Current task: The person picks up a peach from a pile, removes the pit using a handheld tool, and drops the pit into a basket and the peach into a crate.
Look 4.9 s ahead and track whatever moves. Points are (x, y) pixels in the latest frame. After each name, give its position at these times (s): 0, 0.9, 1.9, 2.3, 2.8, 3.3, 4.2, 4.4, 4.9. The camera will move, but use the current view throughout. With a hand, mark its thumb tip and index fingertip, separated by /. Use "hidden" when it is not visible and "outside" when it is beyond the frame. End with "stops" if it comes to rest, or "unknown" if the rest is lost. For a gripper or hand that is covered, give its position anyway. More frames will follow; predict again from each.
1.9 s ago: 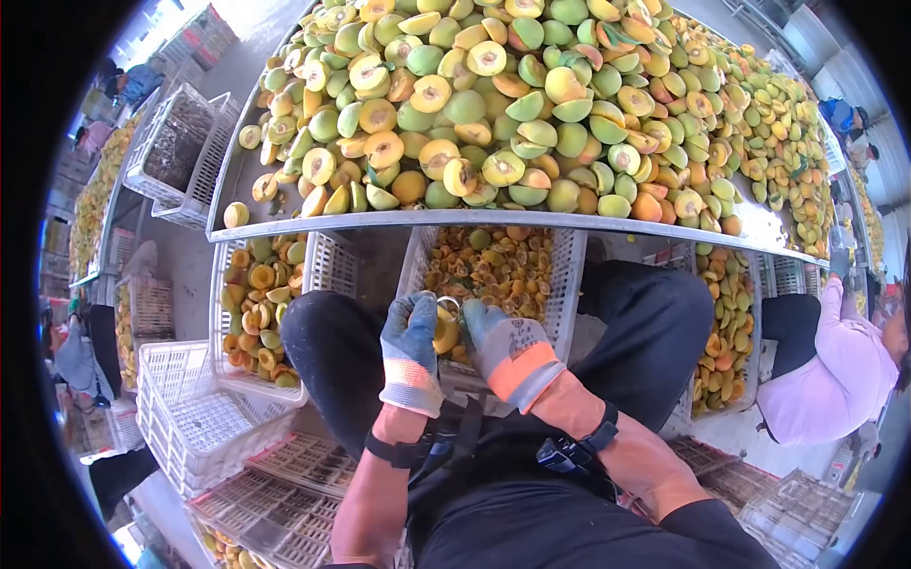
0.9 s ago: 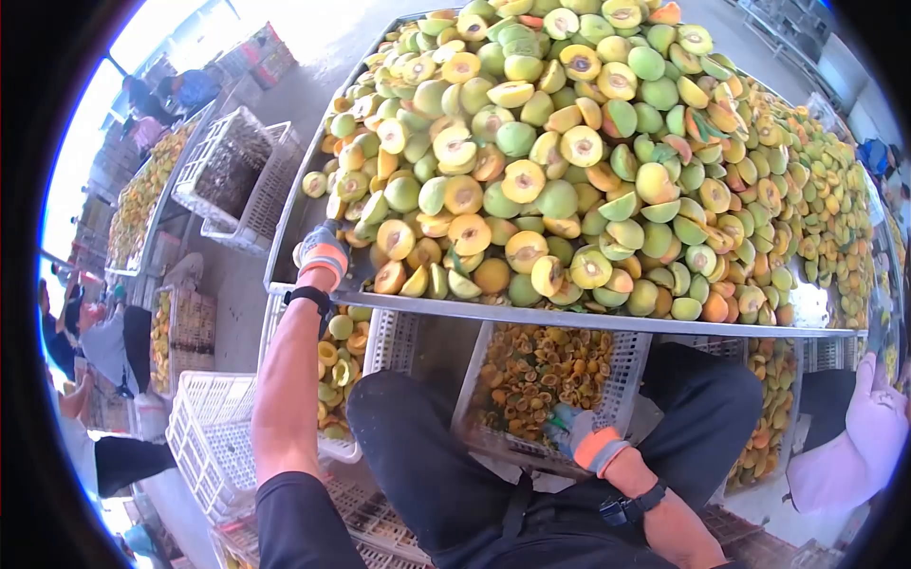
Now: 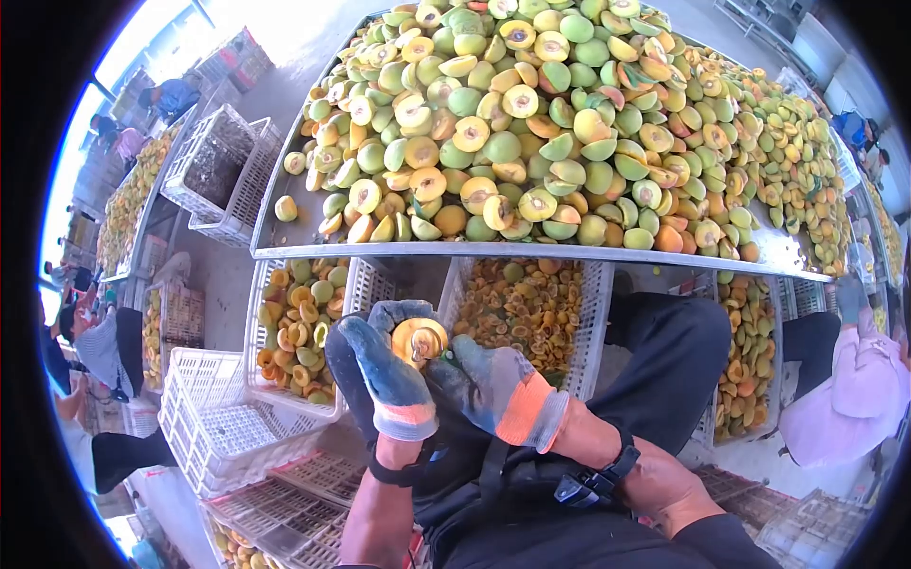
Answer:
green-handled pitting tool: (443, 353) (484, 323) (487, 358) (492, 364) (489, 371) (491, 367) (503, 367) (511, 371) (554, 346)
yellow peach half: (419, 341) (441, 334) (463, 345) (471, 344) (470, 355) (483, 355) (497, 358) (507, 360) (468, 324)
left hand: (339, 322)/(420, 314) (389, 315)/(427, 300) (429, 332)/(458, 303) (437, 329)/(471, 312) (430, 303)/(481, 326) (445, 299)/(497, 336) (484, 303)/(514, 351) (504, 304)/(524, 355) (440, 291)/(475, 290)
right hand: (448, 377)/(448, 366) (477, 354)/(475, 359) (476, 383)/(485, 358) (480, 392)/(473, 372) (481, 380)/(475, 398) (494, 374)/(489, 403) (509, 374)/(509, 403) (513, 378)/(519, 406) (534, 372)/(542, 353)

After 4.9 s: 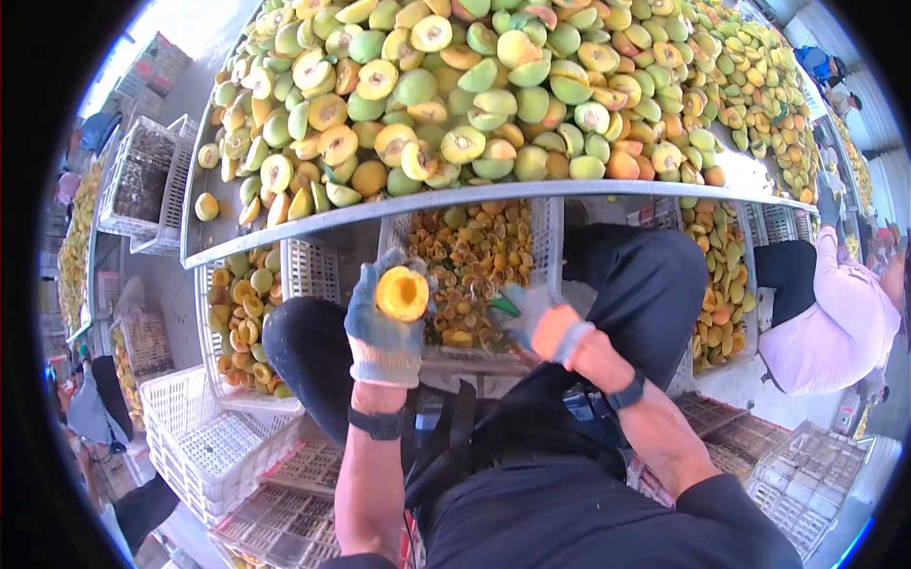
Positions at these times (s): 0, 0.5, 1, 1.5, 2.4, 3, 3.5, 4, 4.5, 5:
green-handled pitting tool: (501, 303) (481, 284) (473, 306) (465, 310) (491, 297) (491, 340) (498, 335) (472, 323) (459, 282) (417, 328)
yellow peach half: (401, 293) (428, 308) (436, 318) (429, 318) (261, 348) (236, 318) hidden hidden hidden hidden
yellow peach half: hidden hidden hidden hidden hidden hidden hidden hidden (234, 172) (382, 329)
left hand: (359, 267)/(399, 256) (403, 316)/(413, 273) (430, 340)/(419, 287) (429, 313)/(416, 285) (255, 352)/(233, 329) (239, 318)/(230, 317) (287, 235)/(285, 229) (186, 258)/(180, 248) (269, 169)/(242, 155) (335, 310)/(361, 281)
right hand: (483, 336)/(490, 312) (471, 302)/(475, 315) (474, 333)/(472, 324) (469, 338)/(463, 326) (488, 322)/(490, 305) (495, 359)/(490, 346) (504, 351)/(494, 345) (480, 343)/(466, 334) (471, 313)/(457, 292) (423, 370)/(431, 349)

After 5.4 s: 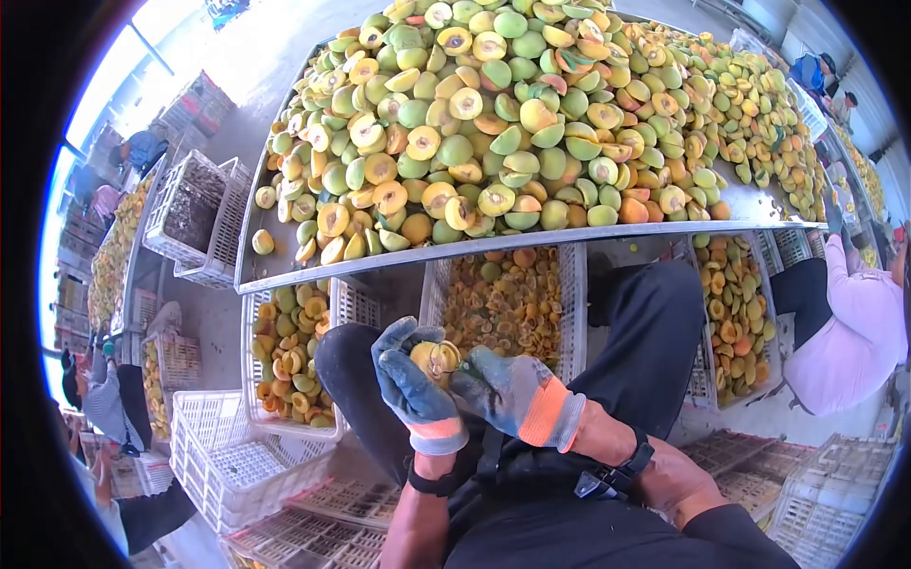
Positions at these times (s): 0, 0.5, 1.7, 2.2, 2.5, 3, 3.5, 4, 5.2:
green-handled pitting tool: (458, 363) (467, 374) (488, 379) (488, 374) (493, 371) (495, 368) (500, 386) (505, 389) (520, 382)
yellow peach half: (434, 361) (450, 360) (474, 362) (476, 354) (478, 352) (476, 359) (490, 366) (496, 369) (517, 362)
left hand: (386, 355)/(412, 327) (402, 360)/(429, 334) (438, 343)/(465, 347) (439, 325)/(469, 340) (438, 325)/(469, 338) (433, 306)/(481, 335) (449, 333)/(491, 351) (462, 326)/(496, 356) (506, 328)/(514, 353)
right hand: (469, 391)/(472, 377) (479, 412)/(463, 388) (488, 407)/(483, 396) (484, 394)/(489, 405) (484, 391)/(493, 411) (489, 389)/(487, 406) (491, 405)/(486, 414) (493, 406)/(486, 413) (511, 401)/(506, 412)

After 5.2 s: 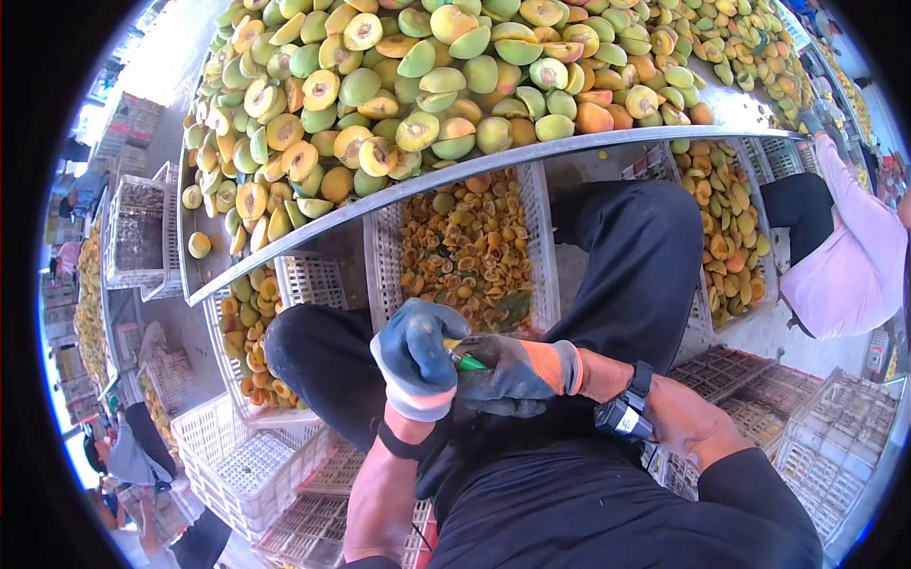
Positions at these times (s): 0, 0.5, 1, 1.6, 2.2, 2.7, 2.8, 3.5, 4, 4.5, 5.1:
green-handled pitting tool: (465, 361) (472, 353) (469, 358) (492, 295) (467, 307) (461, 312) (457, 312) (411, 280) (458, 291) (350, 312) (375, 348)
yellow peach half: (451, 346) (458, 339) (459, 341) (400, 314) (415, 315) (426, 331) (423, 331) (297, 325) hidden hidden hidden
yellow peach half: (251, 201) (251, 201) (251, 201) (251, 201) (251, 201) (251, 201) (251, 201) (251, 201) (256, 185) (316, 317) (340, 350)
left hand: (424, 312)/(452, 328) (421, 288)/(469, 325) (422, 290)/(466, 330) (346, 283)/(390, 278) (390, 334)/(400, 282) (418, 314)/(419, 292) (421, 312)/(418, 294) (307, 299)/(300, 292) (263, 188)/(246, 180) (250, 290)/(309, 276) (268, 339)/(334, 318)
right hand: (456, 390)/(456, 397) (470, 387)/(468, 396) (464, 383)/(472, 398) (478, 312)/(493, 314) (464, 333)/(475, 335) (478, 346)/(468, 327) (481, 348)/(466, 326) (418, 302)/(411, 271) (463, 303)/(448, 290) (367, 346)/(368, 324) (384, 377)/(384, 357)

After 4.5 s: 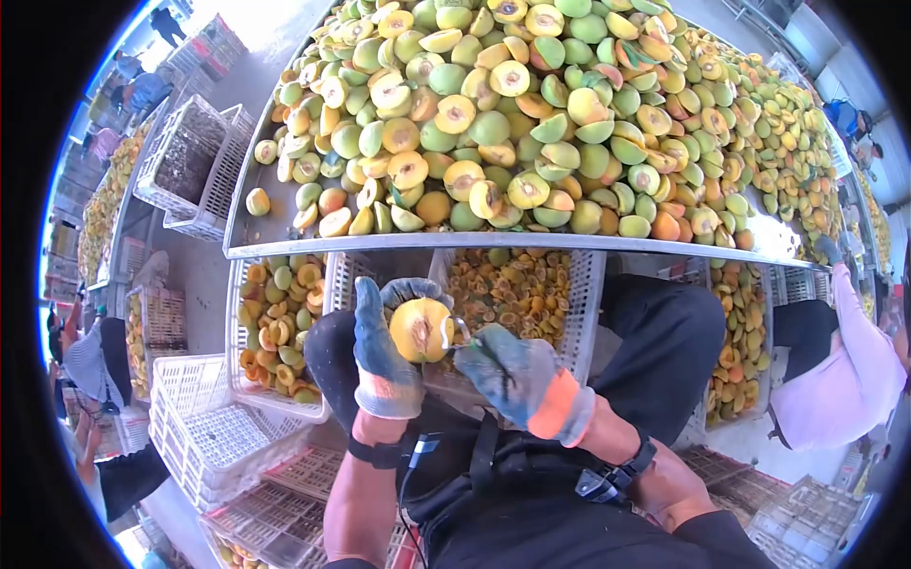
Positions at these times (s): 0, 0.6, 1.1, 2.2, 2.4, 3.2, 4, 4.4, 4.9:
green-handled pitting tool: (460, 337) (473, 376) (491, 372) hidden hidden hidden (538, 357) (504, 332) (499, 335)
yellow peach half: (421, 330) (451, 370) (463, 369) (511, 364) (509, 369) (504, 383) (450, 331) (475, 353) (468, 342)
left hand: (357, 279)/(423, 289) (381, 338)/(448, 338) (390, 346)/(452, 335) (501, 312)/(516, 351) (473, 342)/(502, 353) (493, 340)/(512, 361) (407, 296)/(451, 295) (444, 320)/(468, 315) (480, 330)/(475, 317)
right hand: (468, 372)/(475, 353) (472, 404)/(480, 386) (486, 401)/(497, 382) (522, 401)/(522, 402) (513, 394)/(513, 411) (511, 401)/(508, 425) (537, 367)/(536, 360) (506, 355)/(518, 348) (520, 362)/(519, 343)

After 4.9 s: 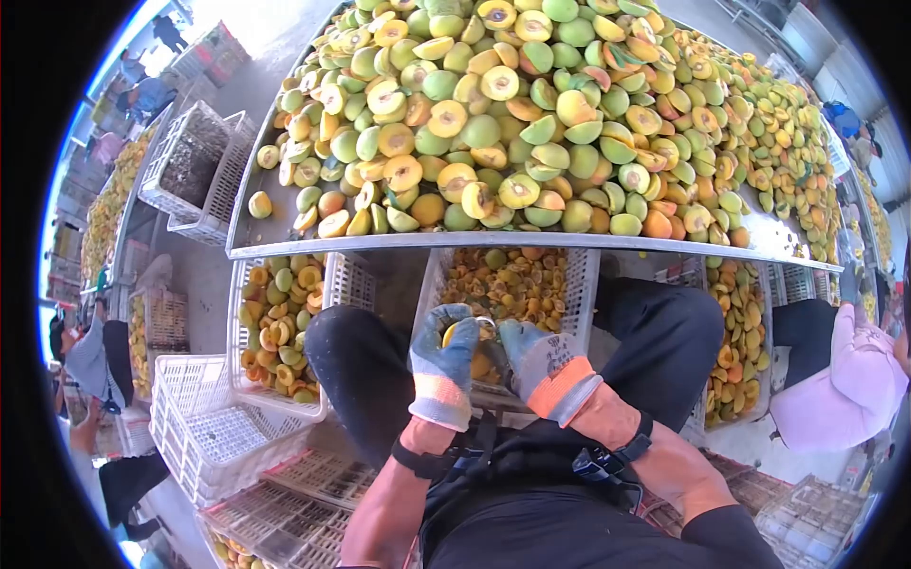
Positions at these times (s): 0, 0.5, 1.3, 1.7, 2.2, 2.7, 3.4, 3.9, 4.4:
green-handled pitting tool: (488, 329) (462, 318) (509, 350) (490, 316) (419, 341) (434, 361) (467, 359) (548, 341) (503, 347)
yellow peach half: (458, 336) (429, 333) hidden hidden hidden hidden hidden hidden hidden
yellow peach half: (305, 218) (305, 218) (305, 219) (305, 219) (398, 332) (414, 351) (460, 335) (480, 302) hidden
left hand: (470, 324)/(465, 312) (444, 305)/(443, 298) (298, 212)/(287, 210) (303, 198)/(305, 196) (340, 293)/(405, 294) (351, 318)/(428, 326) (408, 286)/(463, 330) (430, 247)/(484, 286) (300, 226)/(286, 219)
right hand: (509, 355)/(508, 337) (480, 352)/(478, 329) (512, 360)/(514, 346) (496, 341)/(490, 328) (432, 363)/(441, 350) (438, 386)/(446, 376) (460, 372)/(458, 390) (538, 327)/(540, 372) (500, 360)/(510, 355)

